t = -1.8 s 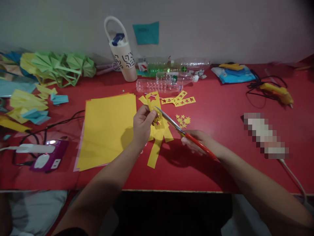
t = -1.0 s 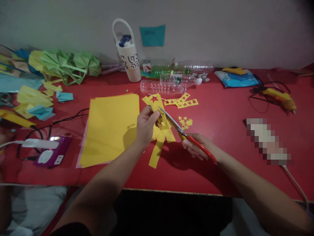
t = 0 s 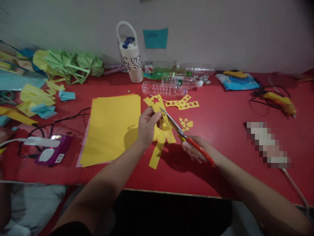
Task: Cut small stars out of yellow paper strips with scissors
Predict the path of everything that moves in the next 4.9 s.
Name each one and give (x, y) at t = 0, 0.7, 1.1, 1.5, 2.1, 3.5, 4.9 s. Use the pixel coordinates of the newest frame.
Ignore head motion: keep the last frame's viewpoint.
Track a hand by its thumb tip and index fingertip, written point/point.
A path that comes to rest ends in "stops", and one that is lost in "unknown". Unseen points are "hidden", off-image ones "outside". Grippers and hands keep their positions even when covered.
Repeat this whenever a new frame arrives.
yellow paper strip with star cutouts: (161, 112) (164, 113) (168, 114) (168, 114) (168, 115) (159, 115) (161, 108)
left hand: (162, 113)/(158, 115) (159, 111)/(156, 115) (163, 113)/(158, 114) (163, 113)/(158, 117) (163, 114)/(157, 115) (157, 111)/(152, 111) (161, 112)/(161, 116)

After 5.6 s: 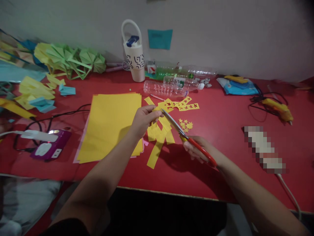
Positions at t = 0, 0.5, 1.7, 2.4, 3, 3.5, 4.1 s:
left hand: (162, 112)/(161, 116) (161, 113)/(161, 116) (163, 113)/(157, 118) (166, 114)/(161, 119) (165, 115)/(161, 120) (164, 115)/(159, 120) (159, 111)/(154, 116)

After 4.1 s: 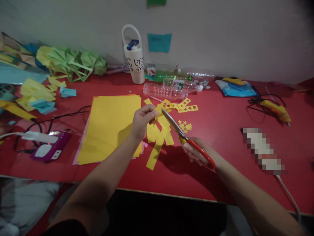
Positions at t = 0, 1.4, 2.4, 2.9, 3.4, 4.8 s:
red-handled scissors: (185, 137) (187, 133) (203, 119) (185, 124) hidden (182, 134)
yellow paper strip with star cutouts: (159, 111) (158, 115) (186, 128) (176, 132) (177, 124) (157, 111)
left hand: (158, 113)/(154, 118) (152, 111)/(153, 110) (176, 131)/(179, 127) (174, 129)/(171, 127) (175, 125)/(172, 126) (152, 113)/(150, 114)
right hand: (178, 143)/(188, 152) (180, 138)/(188, 147) (187, 130)/(195, 135) (176, 134)/(185, 135) unknown

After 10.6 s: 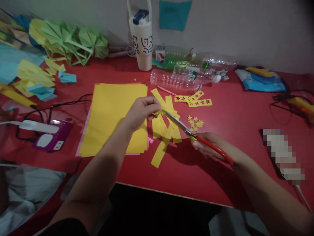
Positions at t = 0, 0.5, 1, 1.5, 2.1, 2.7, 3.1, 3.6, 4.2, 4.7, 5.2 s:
red-handled scissors: (194, 136) (195, 134) (194, 133) (193, 133) (193, 133) (194, 135) (193, 136) (193, 137) (192, 138) (193, 139) (198, 127)
yellow paper strip with star cutouts: (164, 113) (165, 109) (168, 103) (168, 103) (168, 104) (165, 110) (165, 113) (163, 116) (164, 117) (163, 119) (171, 102)
left hand: (161, 108)/(158, 111) (162, 109)/(158, 111) (167, 108)/(162, 110) (167, 109)/(162, 109) (165, 108)/(161, 109) (162, 111)/(159, 111) (160, 113)/(158, 114) (157, 115)/(157, 116) (158, 116)/(156, 118) (158, 116)/(156, 117) (170, 106)/(167, 110)
right hand: (189, 143)/(198, 150) (191, 140)/(198, 148) (191, 139)/(193, 148) (189, 138)/(193, 149) (187, 138)/(194, 148) (191, 141)/(195, 150) (189, 144)/(195, 151) (189, 146)/(198, 152) (188, 146)/(196, 152) (190, 145)/(199, 153) (194, 131)/(194, 143)

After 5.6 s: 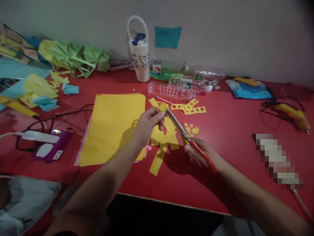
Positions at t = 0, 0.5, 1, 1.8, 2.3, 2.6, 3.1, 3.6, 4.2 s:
yellow paper strip with star cutouts: (163, 111) (161, 113) (160, 113) (160, 114) (159, 114) (159, 113) (157, 109) (156, 111) (155, 111)
left hand: (165, 114)/(162, 118) (163, 118)/(160, 121) stops

